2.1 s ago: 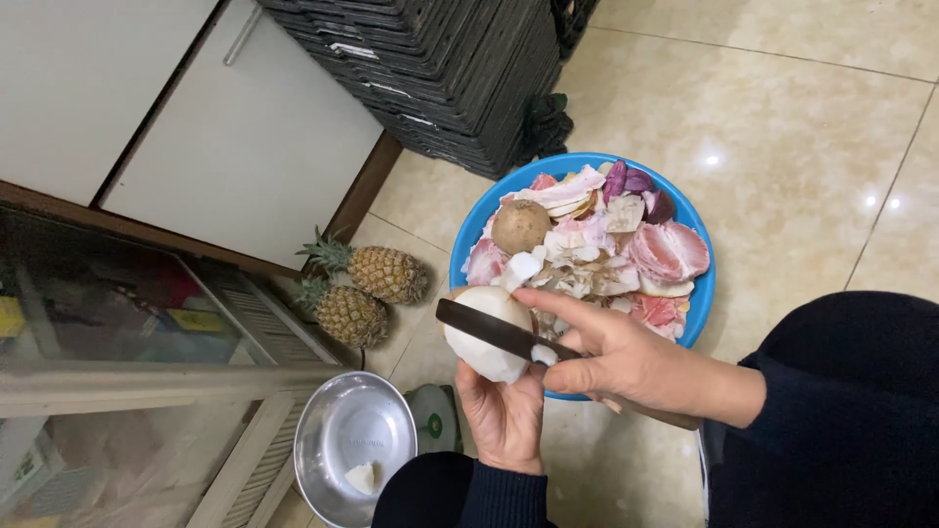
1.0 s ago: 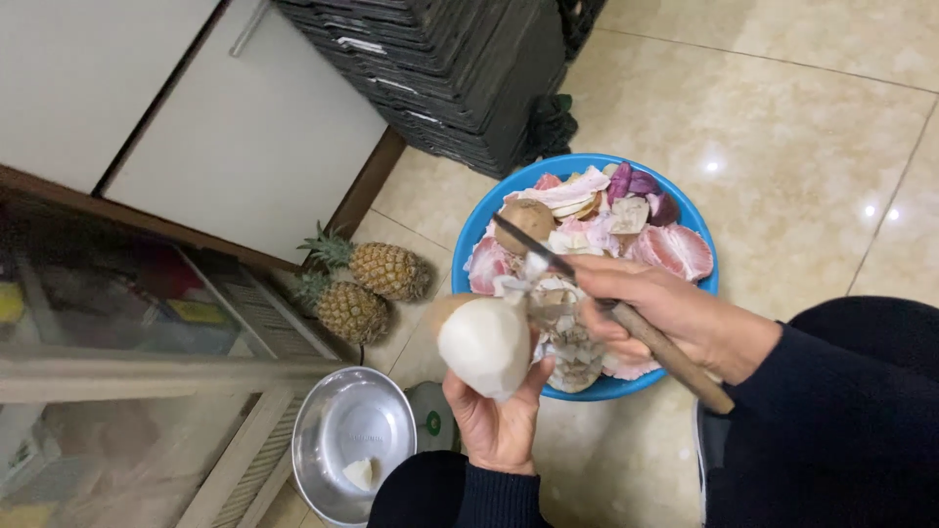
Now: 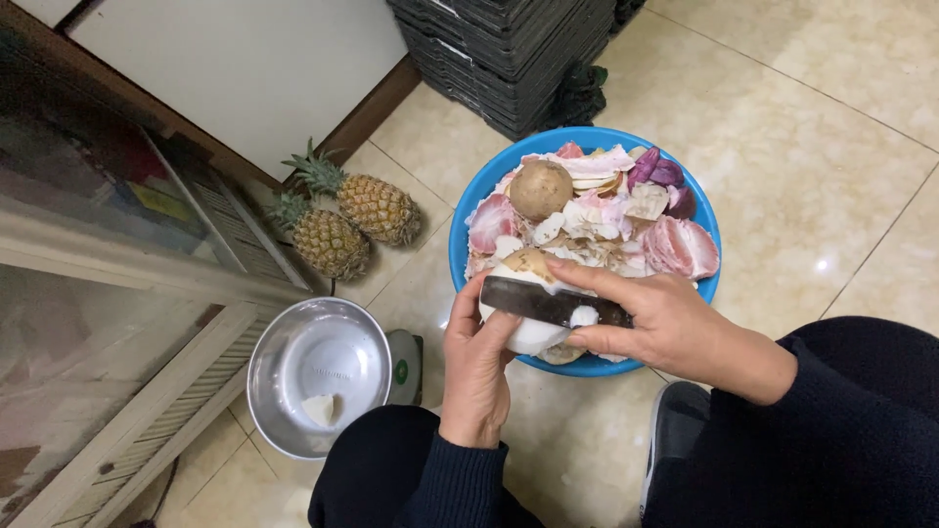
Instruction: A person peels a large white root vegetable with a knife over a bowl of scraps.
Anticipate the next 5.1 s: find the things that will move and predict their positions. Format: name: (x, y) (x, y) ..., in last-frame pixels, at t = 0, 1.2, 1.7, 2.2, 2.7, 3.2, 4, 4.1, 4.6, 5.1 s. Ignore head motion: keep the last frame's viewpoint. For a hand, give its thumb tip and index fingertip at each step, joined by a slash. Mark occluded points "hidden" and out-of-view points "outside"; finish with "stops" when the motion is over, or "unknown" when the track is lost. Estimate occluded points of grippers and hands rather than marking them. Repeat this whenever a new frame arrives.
large white root vegetable: (525, 301) (521, 291) (521, 286) (524, 295) (521, 308) (496, 317) (500, 307) (500, 309) (524, 303) (543, 303)
wooden-handled knife: (616, 315) (636, 278) (613, 306) (609, 300) (629, 291) (642, 275) (596, 315) (598, 315) (652, 278) (630, 310)
left hand: (513, 312)/(498, 273) (498, 308)/(485, 261) (504, 305)/(487, 258) (507, 319)/(483, 258) (495, 328)/(486, 264) (468, 331)/(488, 282) (477, 330)/(485, 281) (476, 330)/(484, 281) (498, 316)/(502, 265) (522, 310)/(512, 272)
right hand: (581, 344)/(554, 271) (614, 263)/(578, 211) (582, 320)/(558, 258) (596, 306)/(561, 245) (614, 253)/(607, 269) (626, 231)/(580, 212) (585, 324)/(543, 270) (586, 313)/(542, 270) (631, 247)/(593, 202) (611, 323)/(575, 238)

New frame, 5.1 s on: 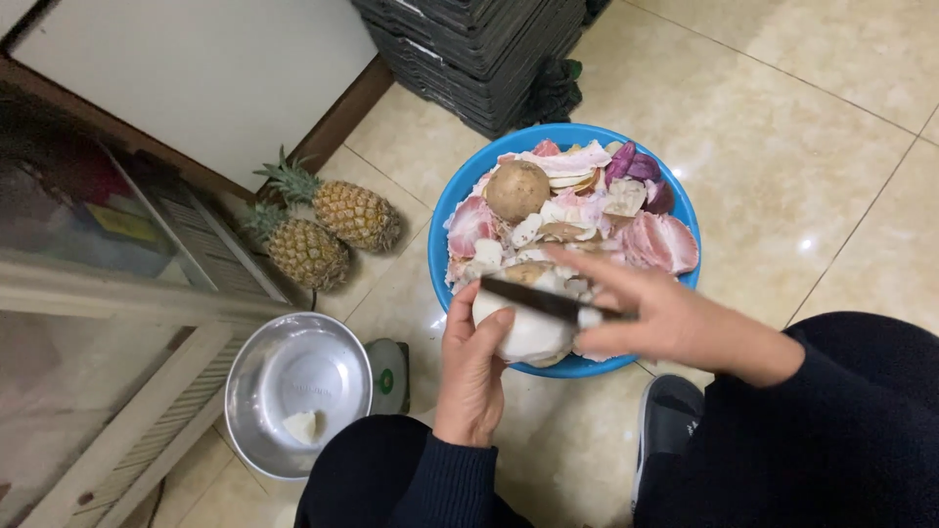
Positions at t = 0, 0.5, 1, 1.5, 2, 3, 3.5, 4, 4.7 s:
large white root vegetable: (524, 312) (524, 321) (526, 322) (525, 314) (516, 308) (527, 321) (525, 326) (526, 327) (536, 333)
wooden-handled knife: (609, 318) (607, 321) (616, 298) (632, 292) (601, 310) (606, 327) (606, 323) (603, 322) (641, 278)
left hand: (502, 321)/(492, 281) (520, 320)/(498, 281) (524, 335)/(501, 282) (506, 326)/(492, 272) (502, 321)/(486, 272) (522, 337)/(504, 285) (526, 342)/(506, 286) (530, 349)/(506, 291) (527, 357)/(507, 291)
right hand: (590, 333)/(552, 246) (566, 355)/(536, 284) (598, 287)/(568, 270) (598, 262)/(567, 226) (573, 327)/(541, 267) (581, 352)/(547, 287) (581, 347)/(549, 300) (586, 339)/(548, 301) (625, 235)/(582, 224)

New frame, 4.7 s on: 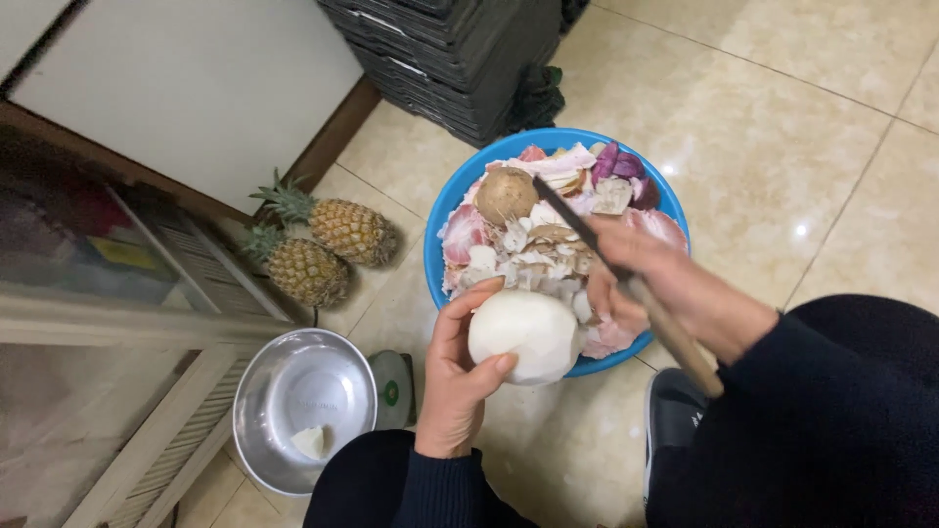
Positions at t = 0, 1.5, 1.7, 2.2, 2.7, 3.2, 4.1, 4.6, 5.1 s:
large white root vegetable: (524, 337) (582, 231) (562, 241) (487, 308) (457, 307) (470, 327) (478, 315) (479, 318) (485, 327)
wooden-handled knife: (625, 279) (637, 267) (618, 272) (601, 307) (642, 242) (581, 353) (572, 356) (552, 331) (574, 346)
left hand: (516, 362)/(493, 298) (381, 484)/(320, 438) (488, 385)/(432, 318) (477, 344)/(469, 284) (433, 347)/(458, 292) (452, 376)/(447, 297) (479, 368)/(445, 304) (486, 359)/(447, 305) (476, 345)/(446, 301)
right hand: (607, 237)/(565, 228) (658, 200)/(577, 220) (634, 221)/(570, 230) (558, 299)/(562, 188) (628, 228)/(620, 189) (571, 387)/(521, 286) (539, 387)/(508, 307) (541, 347)/(513, 307) (561, 313)/(528, 303)

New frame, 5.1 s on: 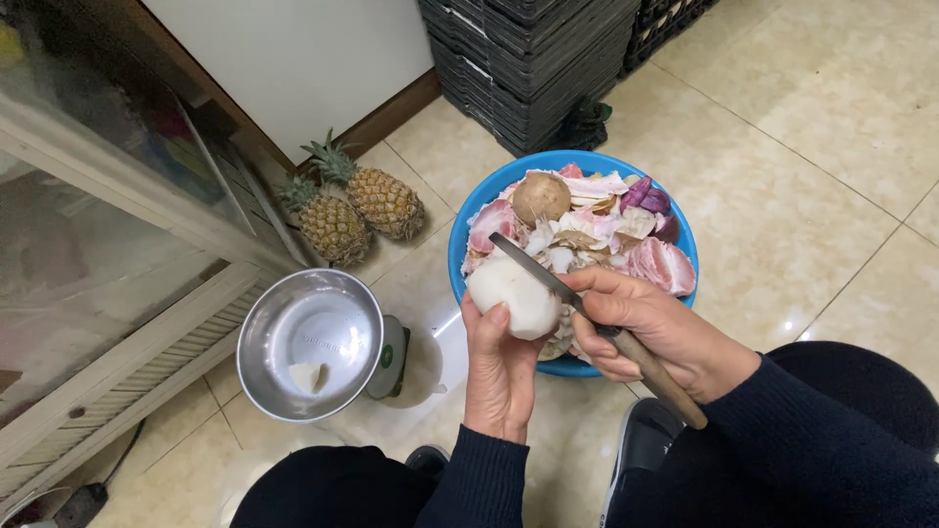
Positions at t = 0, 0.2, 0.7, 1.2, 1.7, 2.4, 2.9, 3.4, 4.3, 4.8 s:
wooden-handled knife: (597, 323) (602, 321) (611, 303) (589, 336) (590, 328) (585, 323) (632, 290) (588, 345) (586, 322) (588, 311)
left hand: (506, 304)/(479, 267) (524, 310)/(479, 263) (531, 315)/(481, 270) (515, 314)/(489, 257) (532, 328)/(478, 266) (543, 340)/(477, 270) (556, 323)/(473, 266) (566, 326)/(479, 257) (564, 335)/(480, 254) (550, 329)/(475, 259)
right hand: (591, 291)/(562, 277) (597, 286)/(566, 275) (607, 267)/(585, 253) (578, 355)/(546, 273) (564, 350)/(546, 285) (567, 341)/(545, 282) (625, 245)/(584, 242) (550, 372)/(530, 276) (554, 356)/(531, 272) (575, 337)/(548, 276)

